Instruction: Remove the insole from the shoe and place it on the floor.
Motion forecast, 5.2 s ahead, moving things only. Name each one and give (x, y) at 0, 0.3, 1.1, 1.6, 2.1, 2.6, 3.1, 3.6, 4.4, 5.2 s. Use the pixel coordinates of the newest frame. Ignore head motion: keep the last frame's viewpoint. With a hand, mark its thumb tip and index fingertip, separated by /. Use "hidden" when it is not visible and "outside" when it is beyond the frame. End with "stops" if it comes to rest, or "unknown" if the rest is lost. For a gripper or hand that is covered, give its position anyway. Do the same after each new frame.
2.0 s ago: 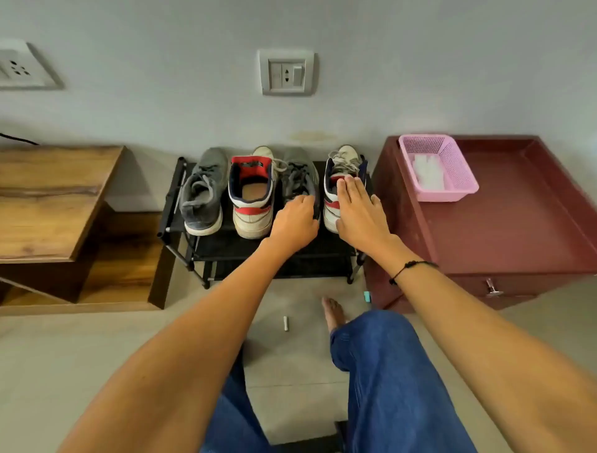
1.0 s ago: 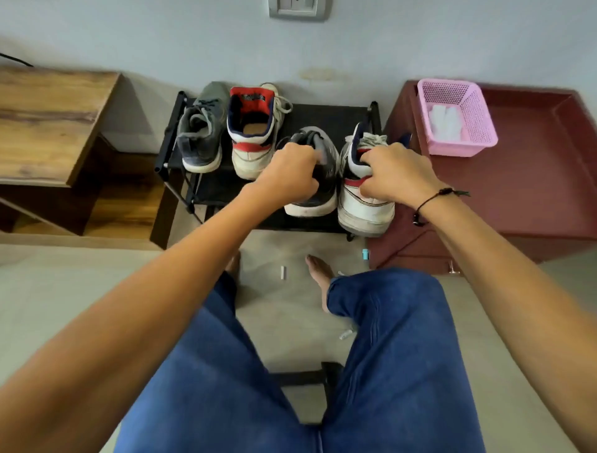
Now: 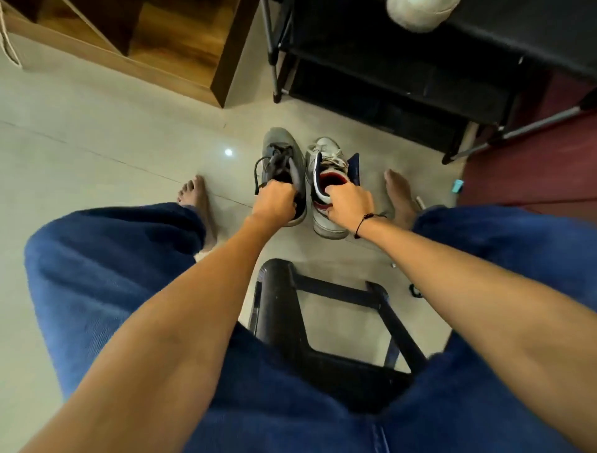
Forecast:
grey sneaker: outside outside outside outside outside outside (296, 9) (187, 212) (173, 178) (171, 192)
white and red sneaker: (420, 13) (420, 13) (420, 13) (420, 13) outside outside outside (242, 190) (228, 161) (224, 162)
grey sneaker: (283, 173) (276, 164) stops
white and red sneaker: (329, 187) (324, 164) (316, 160) stops
orange insole: outside outside outside outside hidden hidden hidden hidden (226, 170) (232, 190)
left hand: (289, 199)/(288, 192) (281, 188)/(280, 183) (305, 172)/(304, 171) outside outside outside (280, 27)/outside (180, 236)/(179, 229) (190, 212)/(189, 208) (209, 243)/(214, 239)
right hand: (330, 203)/(328, 199) (328, 182)/(326, 179) (336, 180)/(331, 178) (443, 47)/(429, 31) outside outside (414, 30)/(451, 5) (236, 222)/(238, 211) (231, 187)/(229, 184) (209, 218)/(206, 224)

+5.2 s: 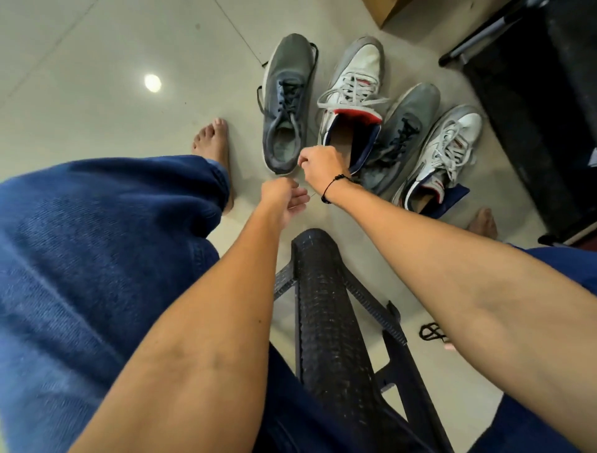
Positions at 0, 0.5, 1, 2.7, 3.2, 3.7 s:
grey sneaker: (287, 103) (282, 94) (279, 113) (283, 92) (287, 87) (291, 82)
pale grey-green insole: (285, 145) hidden hidden (280, 136) (282, 133) (286, 120)
right hand: (310, 161)/(299, 164) (285, 149)/(285, 149) (283, 150)/(282, 144) (283, 125)/(289, 120) (288, 140)/(292, 126) (289, 127)/(294, 127)

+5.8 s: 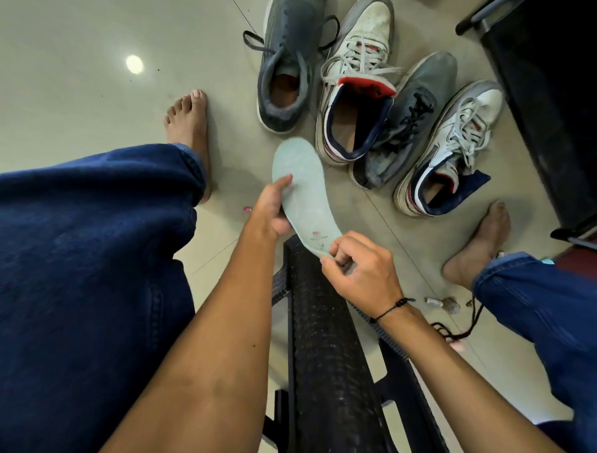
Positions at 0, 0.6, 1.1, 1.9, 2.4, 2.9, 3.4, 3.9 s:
white and red sneaker: (357, 82) (357, 82) (357, 82) (360, 77) (360, 75) (361, 60) (360, 20) (356, 74)
pale grey-green insole: (306, 196) (303, 188) (290, 182) (287, 164) stops
orange insole: (345, 121) (345, 121) (345, 121) (345, 121) (343, 116) (341, 111) (367, 113) (337, 224)
left hand: (312, 190)/(322, 194) (296, 221)/(297, 203) (278, 197)/(270, 190) (341, 144)/(346, 156) (328, 131)/(334, 146) (330, 115)/(334, 131) (338, 84)/(347, 96) (308, 176)/(318, 186)
right hand: (328, 252)/(343, 265) (333, 237)/(329, 235) (319, 229)/(312, 218) (356, 129)/(344, 124) unknown

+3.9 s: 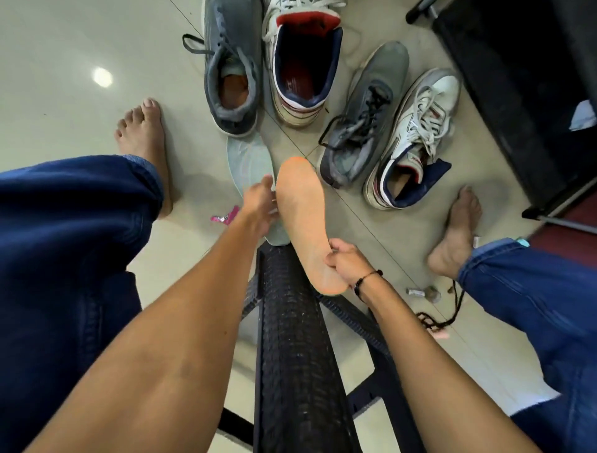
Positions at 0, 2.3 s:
orange insole: (307, 224) (288, 174)

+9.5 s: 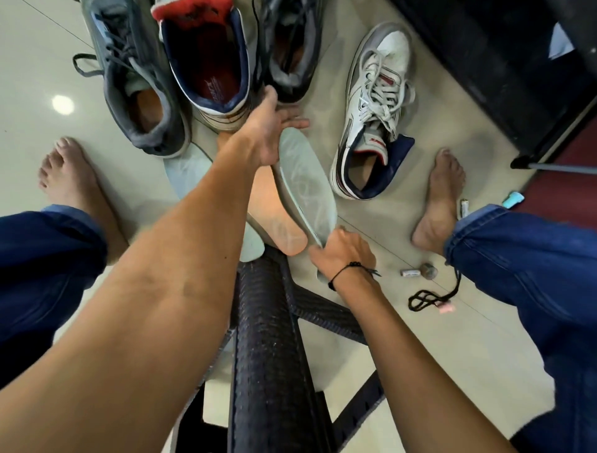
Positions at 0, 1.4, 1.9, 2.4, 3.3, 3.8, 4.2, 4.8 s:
white and red sneaker: (373, 112) (388, 120) (394, 120) (379, 97) (375, 94) (364, 132) stops
pale grey-green insole: (309, 191) (289, 167) stops
orange insole: (360, 170) hidden hidden hidden (388, 186) (370, 238) (366, 225) (403, 308)
left hand: (269, 86)/(301, 118) (337, 169)/(328, 161) (344, 170)/(334, 166) (338, 161)/(335, 154) (338, 139)/(377, 143) (313, 169)/(324, 169) (316, 214)/(320, 211) (398, 250)/(405, 260)

